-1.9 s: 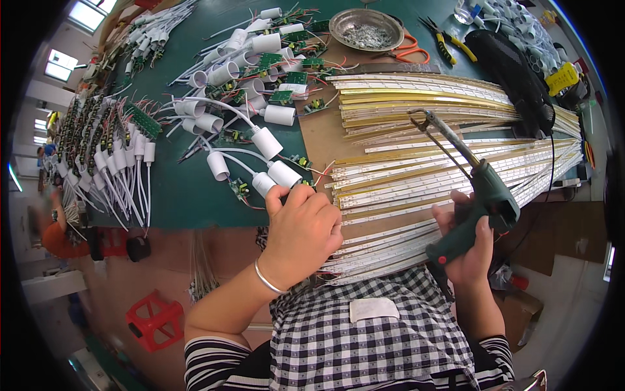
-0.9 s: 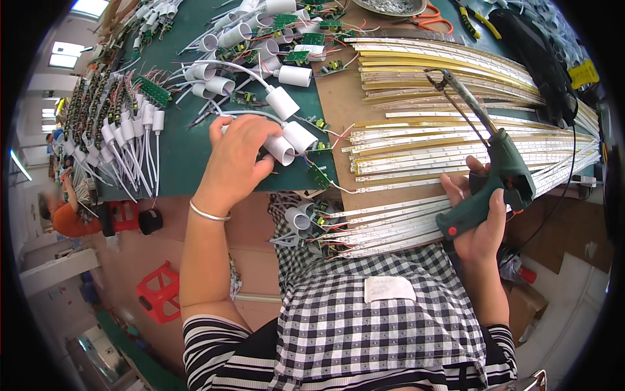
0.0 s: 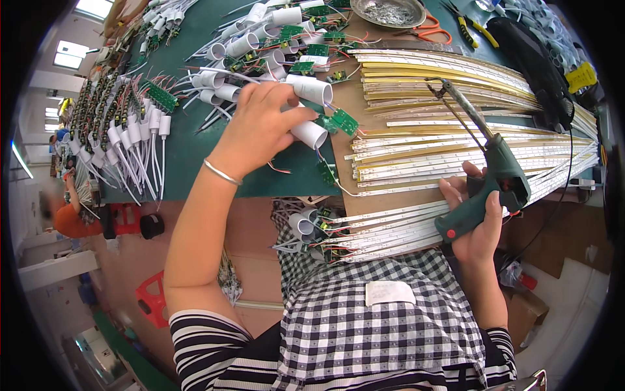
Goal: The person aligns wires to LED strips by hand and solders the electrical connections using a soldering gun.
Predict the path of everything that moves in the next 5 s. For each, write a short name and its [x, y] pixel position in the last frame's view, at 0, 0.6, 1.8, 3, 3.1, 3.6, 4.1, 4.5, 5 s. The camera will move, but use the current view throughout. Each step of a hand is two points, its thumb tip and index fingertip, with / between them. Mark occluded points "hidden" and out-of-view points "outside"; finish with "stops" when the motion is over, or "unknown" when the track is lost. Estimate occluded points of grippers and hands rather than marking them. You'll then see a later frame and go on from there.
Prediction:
green soldering gun: [502, 170] [504, 170] [527, 183] [531, 175] [531, 177] [529, 188] [512, 171] [501, 163] [502, 165]
white socket with cable and driver board: [309, 133] [262, 239] [300, 224] stops
white socket with cable and driver board: [312, 91] [320, 102] stops
white LED strip: [402, 191] [400, 203] [413, 205] stops
white LED strip: hidden hidden hidden hidden hidden [434, 176] [410, 197] stops
left hand: [286, 132]/[304, 116] [243, 237]/[273, 213] [145, 375]/[179, 347] outside [344, 288]/[346, 289] [365, 195]/[363, 189] [363, 204]/[358, 200] [273, 180]/[274, 169] [294, 188]/[293, 183]
right hand: [495, 191]/[479, 164] [500, 192]/[484, 162] [524, 209]/[507, 174] [527, 201]/[509, 169] [527, 204]/[510, 172] [526, 214]/[507, 181] [509, 203]/[488, 166] [497, 192]/[475, 158] [497, 194]/[477, 160]

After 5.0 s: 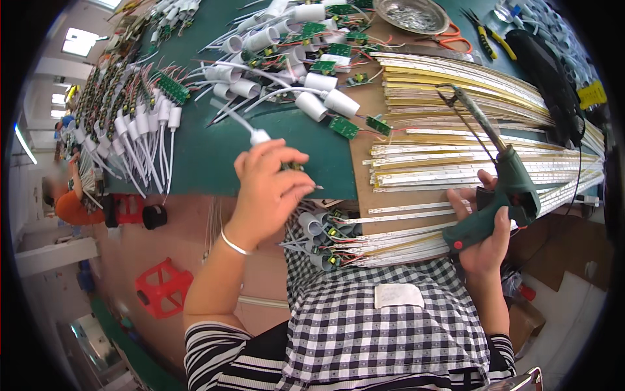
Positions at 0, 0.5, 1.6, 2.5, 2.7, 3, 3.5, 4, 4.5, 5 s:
green soldering gun: [514, 180] [508, 184] [509, 187] [457, 274] [457, 273] [460, 278] [456, 277] [468, 278] stops
white socket with cable and driver board: [261, 140] [298, 170] [297, 164] stops
left hand: [306, 190]/[306, 185] [355, 216]/[354, 215] [354, 214]/[352, 212] unknown
right hand: [507, 208]/[489, 173] [501, 209]/[485, 173] [499, 214]/[486, 176] [436, 287]/[436, 268] [437, 286]/[437, 268] [437, 290]/[440, 267] [438, 286]/[438, 270] [443, 292]/[446, 264] stops

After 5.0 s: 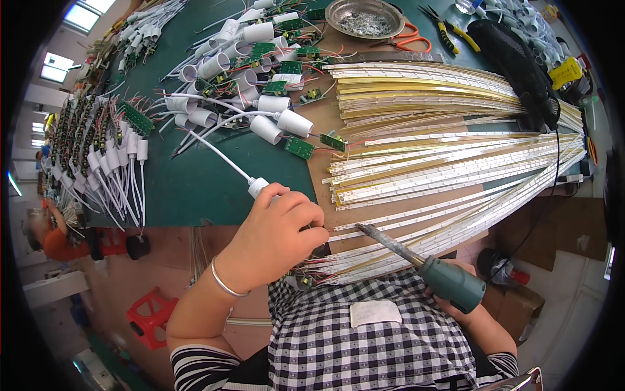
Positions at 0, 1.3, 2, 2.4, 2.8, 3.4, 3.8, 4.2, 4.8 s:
green soldering gun: [450, 282] [440, 282] [507, 214] [505, 189] [502, 206] [507, 211] [516, 214] [509, 221] [469, 245]
white socket with cable and driver board: [260, 189] [259, 193] [259, 196] [259, 198] [263, 237] [288, 255] [288, 255] [288, 255] hidden
white socket with cable and driver board: [266, 129] [266, 129] [266, 129] [266, 129] [266, 129] [266, 129] [260, 128] [255, 135] [261, 209]
white LED strip: [400, 215] [400, 215] [400, 215] [400, 215] [401, 238] hidden hidden hidden hidden
white LED strip: hidden hidden hidden hidden [396, 198] [401, 231] [402, 219] stops
left hand: [311, 241]/[318, 236] [323, 230]/[325, 230] unknown
right hand: [428, 295]/[427, 268] [417, 296]/[417, 273] [496, 242]/[481, 200] [498, 214]/[488, 171] [492, 237]/[481, 188] [498, 237]/[488, 189] [505, 242]/[496, 193] [500, 250]/[487, 200] [455, 273]/[437, 226]

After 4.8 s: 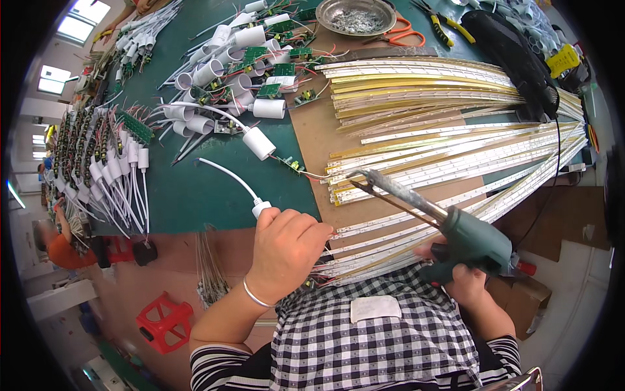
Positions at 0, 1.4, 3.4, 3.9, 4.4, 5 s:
green soldering gun: [471, 239] [450, 203] [441, 282] [457, 286] [453, 283] [456, 281]
right hand: [458, 269]/[438, 222] [441, 240]/[421, 194] [420, 304]/[423, 274] [435, 304]/[435, 272] [436, 297]/[433, 272] [434, 293]/[432, 272]

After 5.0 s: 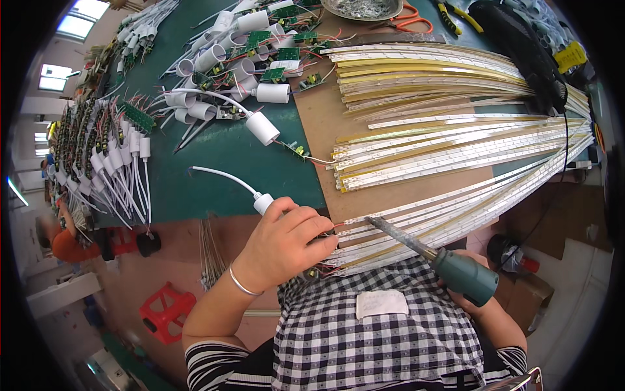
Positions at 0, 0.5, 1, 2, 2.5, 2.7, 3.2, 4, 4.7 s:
green soldering gun: [463, 275] [461, 273] [460, 274] [450, 274] [523, 175] [512, 161] [507, 162] [505, 180] [514, 176]
white socket with cable and driver board: [265, 204] [268, 208] [264, 205] [268, 198] [260, 216] [258, 211] [270, 205] [273, 230] [273, 230]
white LED strip: hidden hidden hidden hidden hidden hidden hidden [411, 170] [415, 200]
left hand: [317, 246]/[330, 240] [325, 244]/[333, 240] [331, 224]/[335, 224] [335, 221]/[336, 221] [345, 225]/[342, 223] [341, 225]/[338, 221] [335, 227]/[335, 225] [350, 211]/[351, 195] [346, 231]/[354, 217]
right hand: [440, 286]/[438, 264] [442, 287]/[438, 266] [438, 285]/[436, 265] [425, 293]/[429, 267] [523, 199]/[503, 172] [512, 183]/[490, 157] [507, 188]/[484, 159] [499, 207]/[483, 171] [508, 209]/[488, 166]

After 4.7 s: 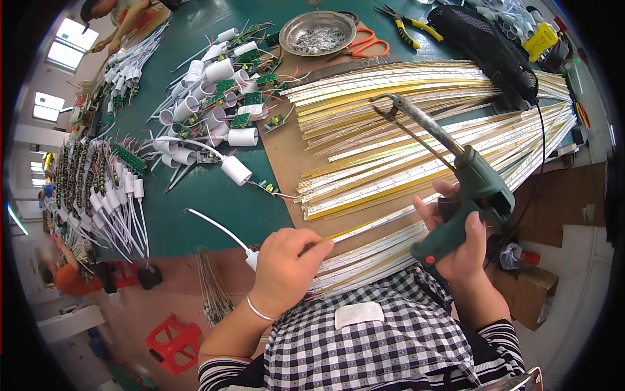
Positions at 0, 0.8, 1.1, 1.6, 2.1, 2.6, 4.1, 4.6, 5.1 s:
green soldering gun: [480, 183] [465, 191] [467, 191] [470, 189] [474, 194] [380, 187] [437, 282] stops
white socket with cable and driver board: [236, 170] [236, 170] [236, 170] [236, 170] [240, 185] [260, 210] [257, 217] stops
white LED strip: [381, 221] [362, 229] stops
left hand: [321, 256]/[326, 243] [314, 244]/[316, 234] [317, 237]/[314, 232] [304, 223]/[295, 219] [291, 216]/[287, 210] [312, 240]/[310, 239] [307, 250]/[310, 245] stops
right hand: [475, 217]/[454, 177] [458, 224]/[440, 179] [459, 219]/[440, 182] [463, 219]/[443, 183] [469, 230]/[445, 188] [385, 221]/[350, 178] [418, 299]/[413, 279] stops

